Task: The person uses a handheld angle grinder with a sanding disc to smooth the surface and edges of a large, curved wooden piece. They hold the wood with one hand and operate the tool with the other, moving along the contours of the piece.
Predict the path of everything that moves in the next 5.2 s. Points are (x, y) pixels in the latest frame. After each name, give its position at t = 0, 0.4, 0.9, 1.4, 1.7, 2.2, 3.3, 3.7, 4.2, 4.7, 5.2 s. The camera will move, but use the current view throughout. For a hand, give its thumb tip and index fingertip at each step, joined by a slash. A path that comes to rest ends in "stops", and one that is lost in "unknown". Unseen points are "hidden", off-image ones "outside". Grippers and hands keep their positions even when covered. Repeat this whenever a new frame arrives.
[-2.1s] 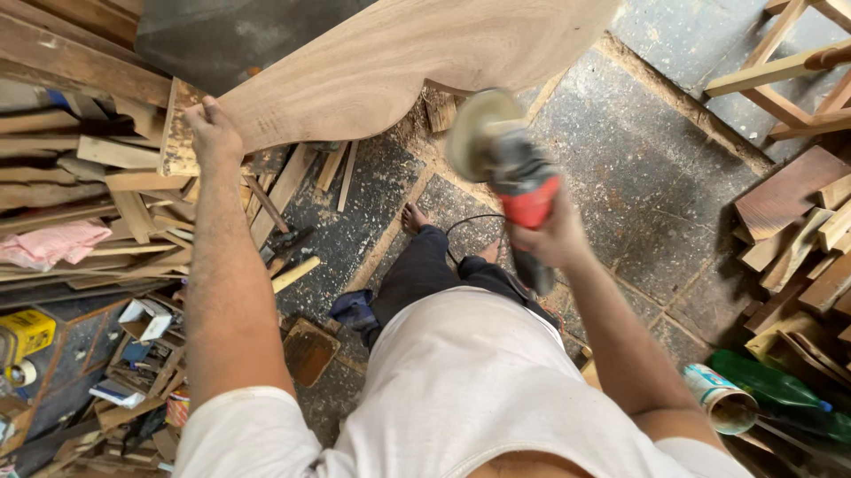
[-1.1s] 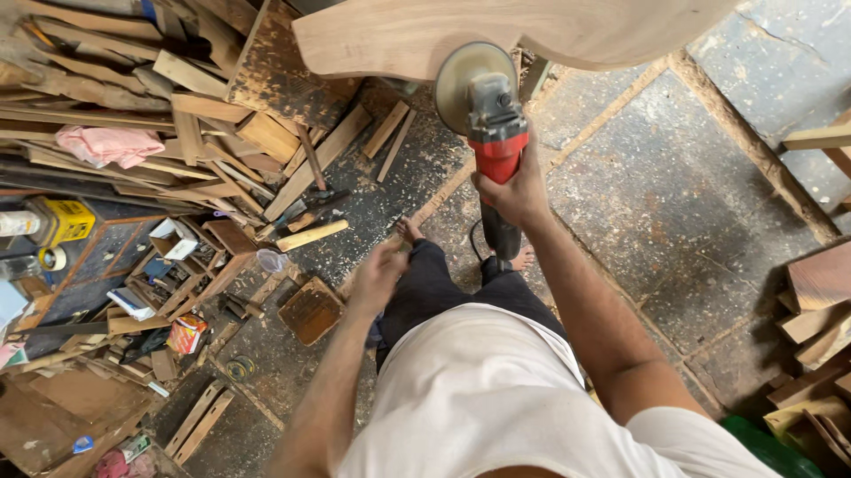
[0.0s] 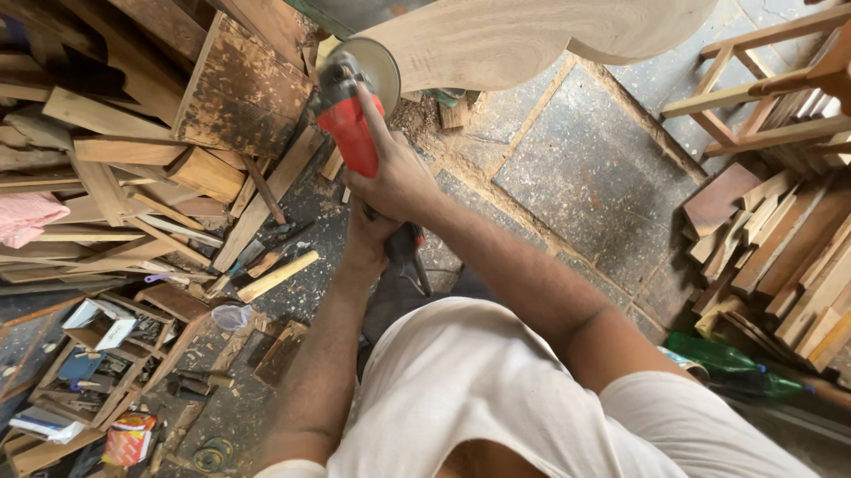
red and black angle grinder: (356, 135) (442, 178) (405, 153) (521, 171) (416, 160) (468, 174) (592, 154) (607, 74) (494, 70) outside (775, 28)
left hand: (407, 217)/(381, 171) (481, 262)/(455, 212) (469, 220)/(436, 190) (529, 253)/(511, 202) (474, 229)/(460, 201) (447, 262)/(439, 225) (366, 259)/(358, 238) (560, 211)/(558, 150) (543, 150)/(473, 129) (680, 58)/(654, 32) (728, 136)/(721, 56)
right hand: (354, 180)/(369, 88) (433, 226)/(467, 141) (419, 196)/(423, 110) (501, 206)/(555, 138) (425, 199)/(439, 115) (463, 212)/(485, 134) (569, 183)/(632, 125) (590, 100)/(672, 46) (480, 100)/(504, 10) outside (774, 54)/(790, 47)

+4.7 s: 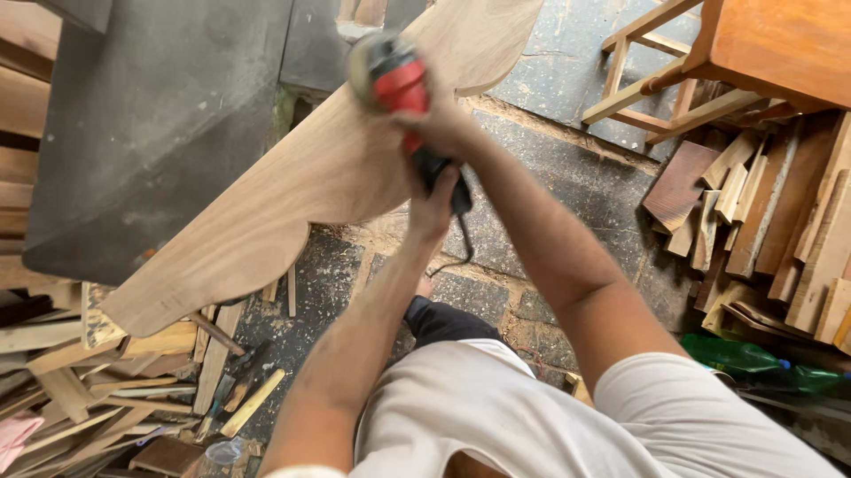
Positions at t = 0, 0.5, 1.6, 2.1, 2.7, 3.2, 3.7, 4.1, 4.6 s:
red and black angle grinder: (406, 96) (522, 117) (527, 258) (509, 227) (491, 193) (491, 193) hidden hidden hidden
large scalloped wooden board: (356, 149) (356, 149) (356, 149) (356, 149) (356, 149) (356, 149) (356, 149) (356, 149) (317, 121)
left hand: (455, 164)/(430, 140) (516, 237)/(489, 154) unknown
right hand: (394, 116)/(416, 43) (514, 157)/(557, 120) (512, 276)/(534, 270) unknown

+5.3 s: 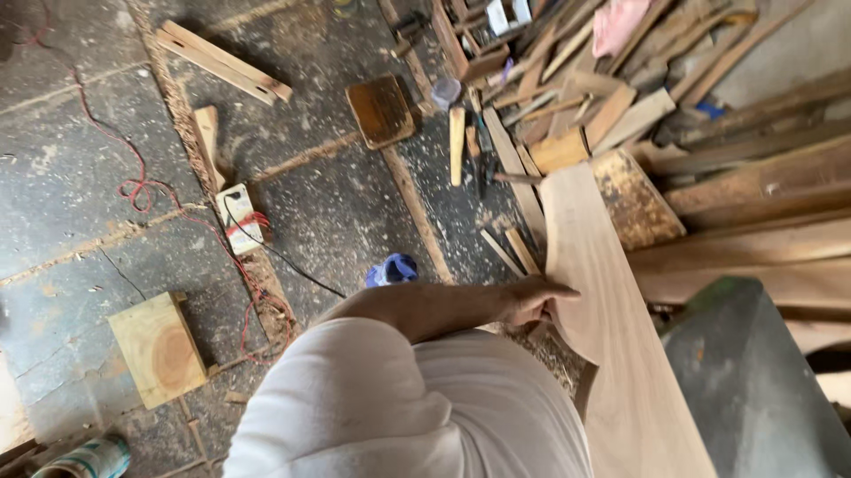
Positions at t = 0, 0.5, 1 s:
large scalloped wooden board: (645, 432) (562, 206) (375, 61)
left hand: (580, 295)/(573, 285) (427, 147)/(450, 137) (269, 82)/(283, 91)
right hand: (669, 447)/(655, 420) (609, 271)/(605, 241) (446, 99)/(437, 90)

